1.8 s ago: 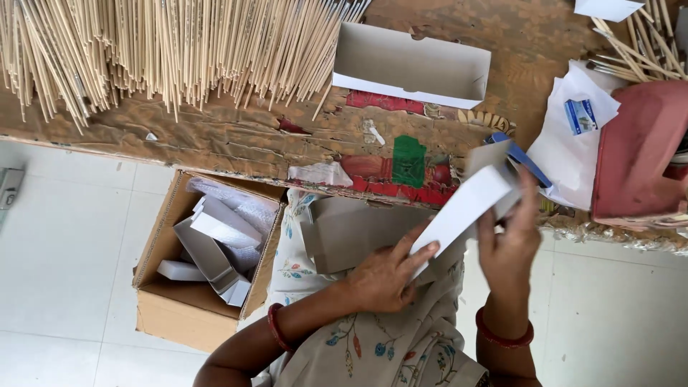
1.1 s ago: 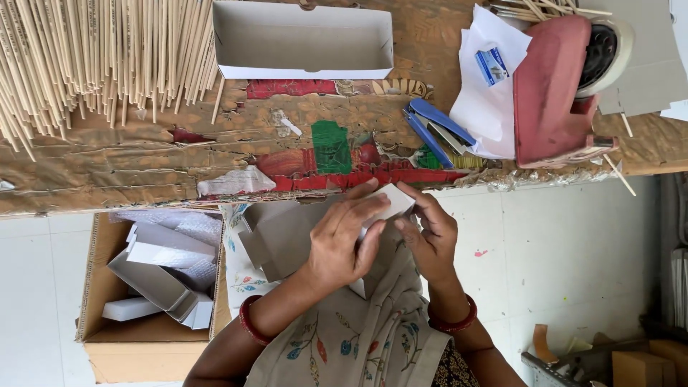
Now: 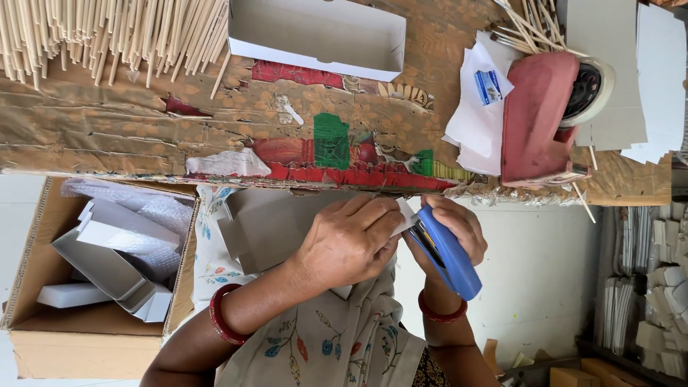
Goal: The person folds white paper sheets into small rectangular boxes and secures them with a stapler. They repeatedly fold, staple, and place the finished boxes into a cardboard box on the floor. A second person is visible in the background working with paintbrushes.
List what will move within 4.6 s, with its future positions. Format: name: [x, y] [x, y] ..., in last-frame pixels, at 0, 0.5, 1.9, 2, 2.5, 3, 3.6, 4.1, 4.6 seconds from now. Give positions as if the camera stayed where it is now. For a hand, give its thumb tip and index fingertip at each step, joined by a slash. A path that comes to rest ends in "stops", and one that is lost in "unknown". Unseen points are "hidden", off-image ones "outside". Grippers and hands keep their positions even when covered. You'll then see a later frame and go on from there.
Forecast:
blue stapler: [445, 253] [452, 234] [439, 263] [438, 266] [474, 170] [467, 154] stops
white folded paper box: [391, 226] [379, 231] [393, 228] [390, 229] [362, 226] outside stops
white folded paper box: [274, 228] [274, 228] [274, 228] [274, 228] [274, 228] [274, 228] [286, 245] [365, 273] [440, 268]
left hand: [393, 237]/[399, 218] [382, 256]/[392, 206] [393, 258]/[394, 210] [391, 261]/[393, 206] [355, 223]/[369, 174] [364, 218]/[368, 179] [318, 192]/[323, 175] [345, 219]/[364, 206] [388, 255]/[358, 229]
right hand: [399, 222]/[436, 212] [401, 215]/[425, 197] [387, 238]/[419, 230] [383, 242]/[418, 231] [441, 195]/[474, 151] [317, 211]/[313, 193] [330, 202]/[326, 184] [396, 235]/[412, 227] [506, 220]/[497, 194]

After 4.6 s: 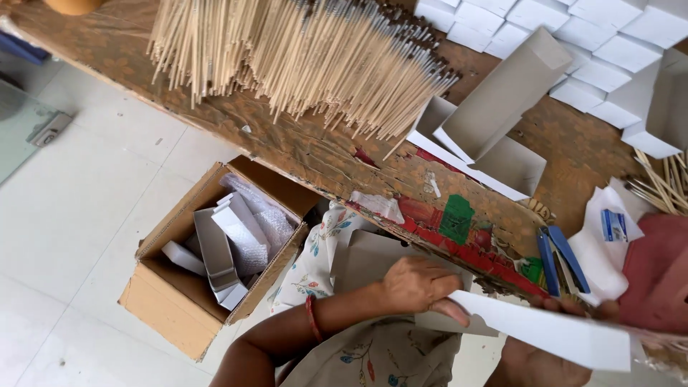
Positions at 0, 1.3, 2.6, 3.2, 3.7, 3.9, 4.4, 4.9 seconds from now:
blue stapler: [561, 260] [561, 260] [567, 251] [531, 340] [539, 320] [528, 346] [531, 347] [535, 291]
white folded paper box: [537, 328] [500, 284] [533, 297] [525, 289] [520, 276] [521, 280] [508, 276] [436, 262]
left hand: [469, 321]/[446, 289] [465, 306]/[454, 284] [482, 307]/[499, 298] [485, 312]/[498, 301] [478, 323]/[499, 283] [478, 323]/[496, 280] [489, 323]/[516, 280] [445, 276]/[448, 248]
right hand: [595, 332]/[588, 304] [488, 286]/[496, 266] [539, 282]/[547, 264] [487, 305]/[524, 304] [489, 292]/[520, 288] [481, 306]/[515, 305] [480, 305]/[513, 297] [586, 302]/[571, 288]

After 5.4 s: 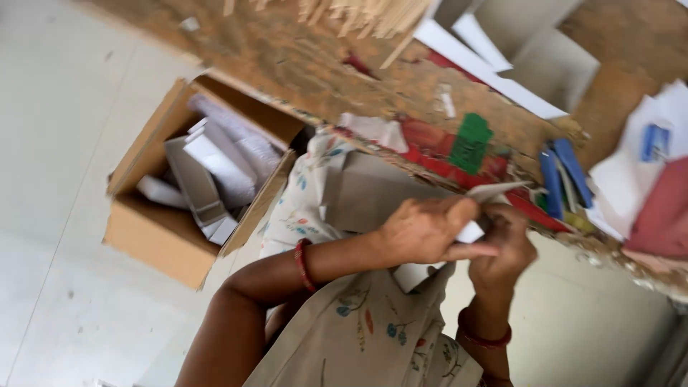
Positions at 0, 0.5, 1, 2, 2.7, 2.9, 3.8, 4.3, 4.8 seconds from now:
blue stapler: [565, 177] [565, 177] [568, 173] [529, 264] [542, 266] [542, 266] [635, 212] stops
white folded paper box: [462, 228] [493, 225] [497, 227] [491, 227] [488, 221] [488, 224] outside stops
white folded paper box: [371, 196] [371, 196] [371, 196] [371, 196] [371, 196] [371, 196] [375, 176] [457, 273] [562, 268]
left hand: [488, 252]/[468, 205] [480, 235]/[491, 223] [475, 234]/[494, 225] [478, 238]/[492, 226] [473, 257]/[494, 208] [474, 263]/[489, 210] [520, 234]/[535, 209] [446, 217]/[469, 211] [491, 241]/[462, 217]
right hand: [490, 223]/[495, 210] [497, 234]/[505, 211] [531, 197]/[579, 179] [480, 230]/[523, 230] [480, 232]/[523, 229] [474, 237]/[511, 233] [429, 210]/[429, 201] [467, 245]/[486, 236] [627, 248]/[626, 205]

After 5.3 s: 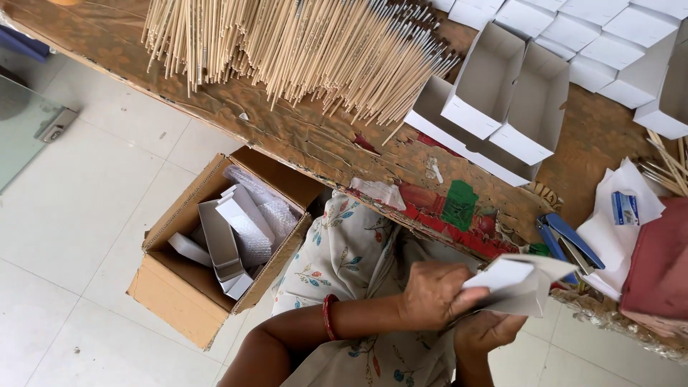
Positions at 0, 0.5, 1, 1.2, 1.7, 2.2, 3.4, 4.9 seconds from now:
blue stapler: [570, 247] [570, 247] [570, 247] [570, 247] [570, 247] [579, 251] [583, 248] [517, 250]
white folded paper box: [514, 285] [516, 288] [503, 289] [501, 287] [500, 278] [504, 297] [506, 303] [507, 304]
left hand: [488, 296]/[471, 277] [510, 311]/[523, 253] [525, 312]/[513, 268] [495, 304]/[513, 299] [499, 289]/[497, 281] [498, 305]/[507, 294] [499, 315]/[512, 298] [506, 314]/[509, 300]
right hand: [503, 298]/[511, 275] [558, 297]/[546, 264] [520, 280]/[519, 266] [520, 285]/[529, 265] [542, 281]/[532, 266] [555, 261]/[552, 244] [574, 260]/[566, 245] [514, 279]/[535, 239]

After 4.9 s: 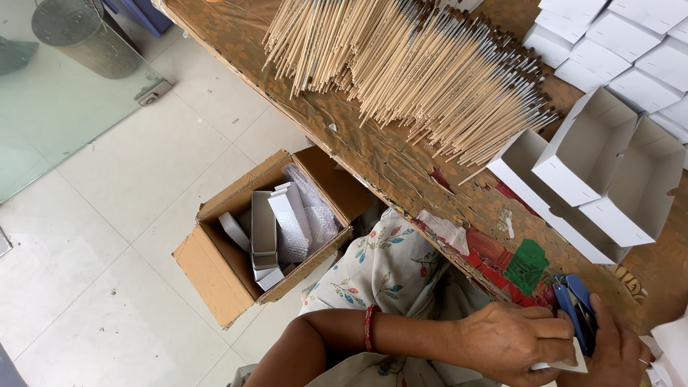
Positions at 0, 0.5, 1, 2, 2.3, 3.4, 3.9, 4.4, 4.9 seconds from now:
blue stapler: [576, 310] [580, 313] outside outside outside [597, 311] stops
white folded paper box: [564, 360] [564, 359] [529, 336] [534, 341] [543, 347] outside [596, 363] [508, 326] [501, 330]
left hand: [555, 373]/[562, 359] [553, 373]/[561, 361] [524, 347]/[541, 337] [515, 375]/[546, 335] [523, 377]/[555, 337] [456, 365]/[507, 358] [463, 347]/[504, 320] [521, 364]/[543, 309] [499, 364]/[507, 315]
right hand: [561, 342]/[595, 305] [563, 339]/[608, 300] outside/[650, 361] [538, 343]/[580, 348] [524, 363]/[566, 376] [576, 337]/[595, 319] outside [517, 335]/[539, 313] [518, 343]/[517, 329]

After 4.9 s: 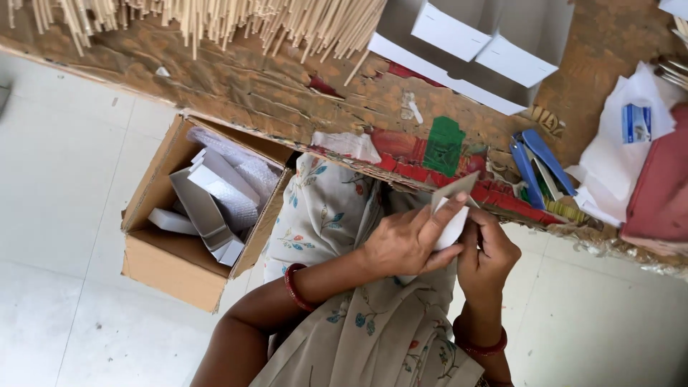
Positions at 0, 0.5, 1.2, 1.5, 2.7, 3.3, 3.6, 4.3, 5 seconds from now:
blue stapler: [541, 167] [541, 167] [609, 169] [499, 273] [492, 280] [636, 137] [619, 152] stops
white folded paper box: [457, 24] [457, 24] [457, 24] [457, 24] [457, 24] [457, 24] [457, 24] outside outside
white folded paper box: [527, 41] [527, 41] [527, 41] [527, 41] [527, 41] [527, 41] [527, 41] outside outside
white folded paper box: [451, 218] [446, 218] [457, 221] [458, 226] [462, 224] [454, 230] [369, 266] [378, 227] [387, 191]
white notched box lid: [454, 65] [454, 65] [454, 65] [454, 65] [454, 65] [454, 65] [454, 65] [454, 65] [525, 27]
left hand: [456, 252]/[451, 204] [441, 237]/[453, 224] [447, 234]/[461, 218] [453, 239]/[464, 226] [449, 261]/[458, 209] [432, 240]/[429, 178] [328, 225]/[367, 151] unknown
right hand: [472, 223]/[468, 211] [464, 233]/[473, 207] [547, 204]/[568, 174] [467, 231]/[502, 234] [448, 244]/[483, 238] [612, 183]/[685, 155] [567, 126]/[617, 87] outside [530, 86]/[531, 71]

